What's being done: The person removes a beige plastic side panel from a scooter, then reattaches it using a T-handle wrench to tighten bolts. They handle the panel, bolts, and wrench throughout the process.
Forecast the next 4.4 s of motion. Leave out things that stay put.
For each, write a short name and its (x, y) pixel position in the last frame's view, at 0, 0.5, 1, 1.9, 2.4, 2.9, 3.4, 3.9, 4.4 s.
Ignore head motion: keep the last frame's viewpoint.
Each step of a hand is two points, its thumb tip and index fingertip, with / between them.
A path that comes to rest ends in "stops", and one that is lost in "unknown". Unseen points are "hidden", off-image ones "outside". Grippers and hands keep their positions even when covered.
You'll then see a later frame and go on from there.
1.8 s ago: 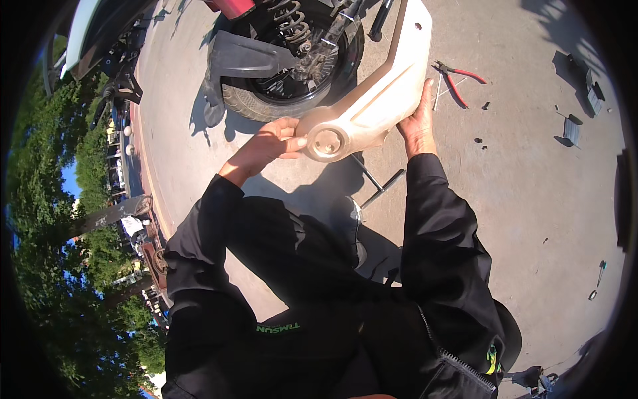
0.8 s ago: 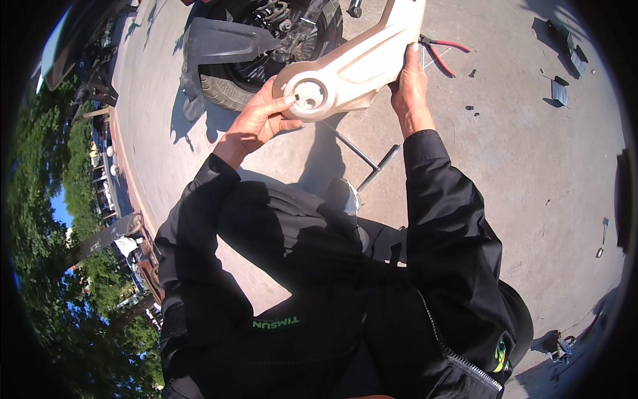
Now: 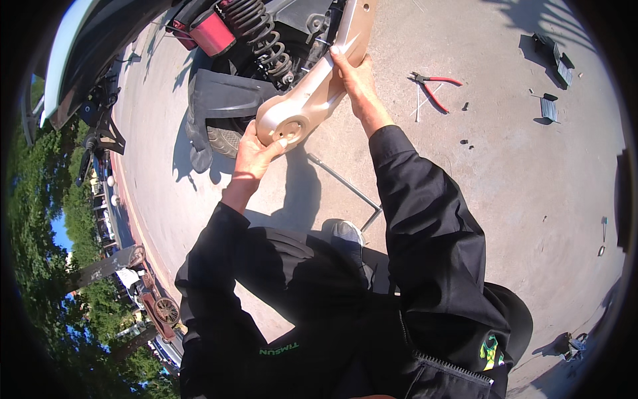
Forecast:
slim beige plastic side panel: (324, 85) (324, 76) (368, 103) (313, 70) (304, 80) (309, 76) (304, 78) (319, 71) (302, 84)
left hand: (288, 139)/(274, 115) (288, 134)/(275, 112) (337, 183)/(321, 171) (275, 119)/(259, 110) (275, 126)/(262, 118) (274, 131)/(258, 134) (256, 131)/(240, 121) (295, 114)/(281, 86) (265, 133)/(252, 101)
right hand: (330, 50)/(361, 53) (329, 42)/(359, 51) (391, 67)/(369, 68) (322, 34)/(354, 39) (316, 44)/(350, 35) (316, 41)/(349, 31) (321, 41)/(349, 29) (331, 36)/(357, 35) (314, 46)/(342, 52)

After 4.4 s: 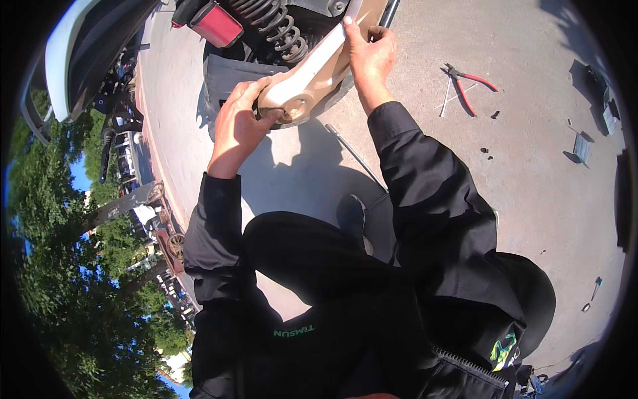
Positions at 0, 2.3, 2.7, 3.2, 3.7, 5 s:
slim beige plastic side panel: (324, 65) (345, 26) (382, 14) (384, 23) (379, 26) (478, 84)
left hand: (280, 113)/(269, 80) outside outside outside outside outside
right hand: (341, 24)/(374, 31) (307, 71)/(344, 33) (325, 61)/(360, 30) (331, 56)/(367, 28) (311, 58)/(332, 69) (477, 99)/(508, 115)

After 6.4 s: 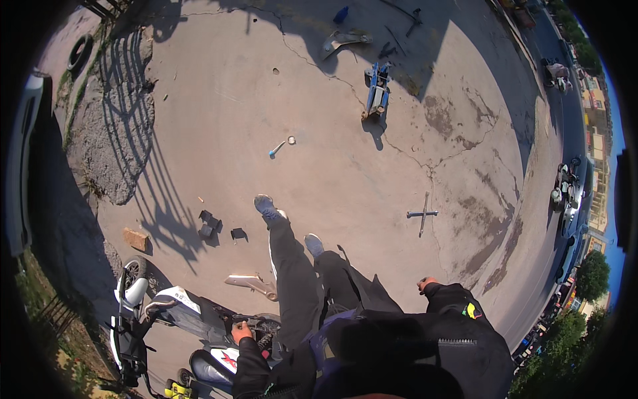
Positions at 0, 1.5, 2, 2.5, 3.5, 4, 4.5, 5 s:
wide beige plastic side panel: (344, 41) (344, 41) (344, 41) (344, 41) (330, 53) (350, 53) (376, 17) (420, 11)
small round beige cap: hidden (390, 66) (390, 66) (390, 66) (389, 70) (393, 58) outside outside
left hand: (245, 320)/(242, 323) (284, 59)/(279, 64) (339, 62)/(335, 64) (344, 55)/(341, 47) (327, 64)/(327, 61) (347, 64)/(348, 62) (378, 33)/(380, 30) (431, 27)/(428, 20)
right hand: (417, 283)/(419, 285) (450, 128)/(449, 133) (420, 101)/(420, 104) (385, 67)/(389, 65) (386, 74)/(391, 74) (394, 61)/(395, 66) outside outside

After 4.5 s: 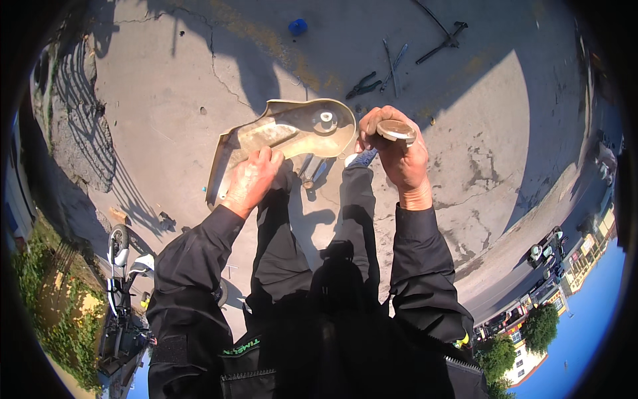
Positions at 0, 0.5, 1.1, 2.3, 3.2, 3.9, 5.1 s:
wide beige plastic side panel: (271, 135) (255, 268) (299, 320) (277, 324) (232, 315) (222, 272) (200, 270)
small round beige cap: (395, 131) (294, 297) (304, 322) hidden hidden hidden (209, 251)
left hand: (265, 169)/(272, 159) (277, 281)/(274, 276) (319, 323)/(316, 323) (285, 334)/(284, 334) (234, 325)/(232, 326) (221, 276)/(218, 273) (202, 275)/(200, 270)
right hand: (388, 132)/(363, 133) (307, 243)/(308, 231) (302, 298)/(300, 288) (273, 317)/(270, 313) (227, 309)/(228, 307) (214, 261)/(216, 259) (195, 264)/(198, 256)

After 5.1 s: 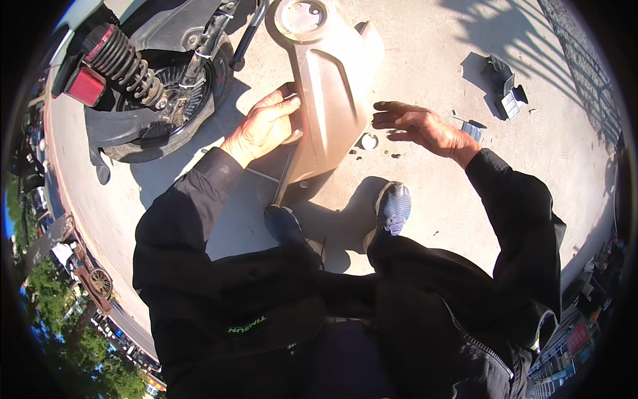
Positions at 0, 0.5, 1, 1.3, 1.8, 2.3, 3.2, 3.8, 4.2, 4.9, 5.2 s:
wide beige plastic side panel: (327, 100) (284, 78) (200, 85) (215, 69) (192, 51) (176, 53) (151, 84) (179, 50) (214, 71) (179, 48) (180, 59)
left hand: (295, 97)/(310, 84) (252, 126)/(271, 106) (185, 150)/(186, 137) (182, 141)/(184, 130) (171, 146)/(172, 134) (159, 134)/(165, 131) (152, 134)/(151, 137) (166, 145)/(164, 143) (191, 160)/(173, 152) (172, 143)/(169, 140) (175, 138)/(174, 137)
right hand: (402, 119)/(379, 108) (349, 71)/(343, 33) (203, 57)/(187, 9) (265, 10)/(301, 7) (244, 15)/(272, 6) outside outside (232, 12)/outside (252, 27)/(282, 26) (217, 16)/outside (215, 11)/(232, 2)

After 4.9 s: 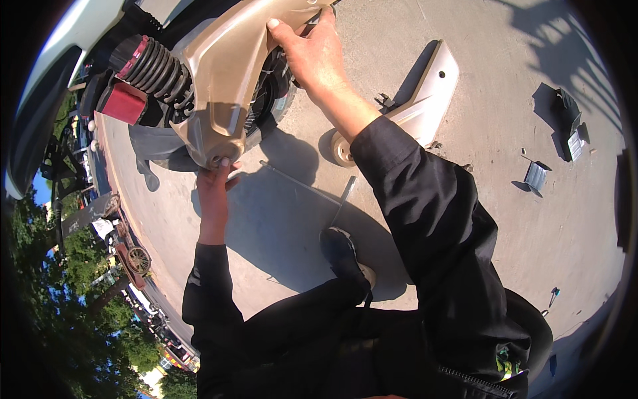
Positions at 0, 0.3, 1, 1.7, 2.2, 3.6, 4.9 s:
wide beige plastic side panel: (231, 62) (232, 74) (243, 94) (247, 70) (237, 54) (286, 28) (284, 23)
left hand: (226, 160)/(223, 155) (229, 156)/(229, 152) (238, 152)/(230, 141) (237, 149)/(224, 140) (230, 154)/(219, 150) (287, 29)/outside (287, 41)/outside
right hand: (272, 30)/(317, 10) (270, 23)/(288, 13) (266, 22)/(272, 28) (270, 28)/(298, 17) (251, 35)/(303, 33) (318, 44)/(321, 38) (328, 6)/outside

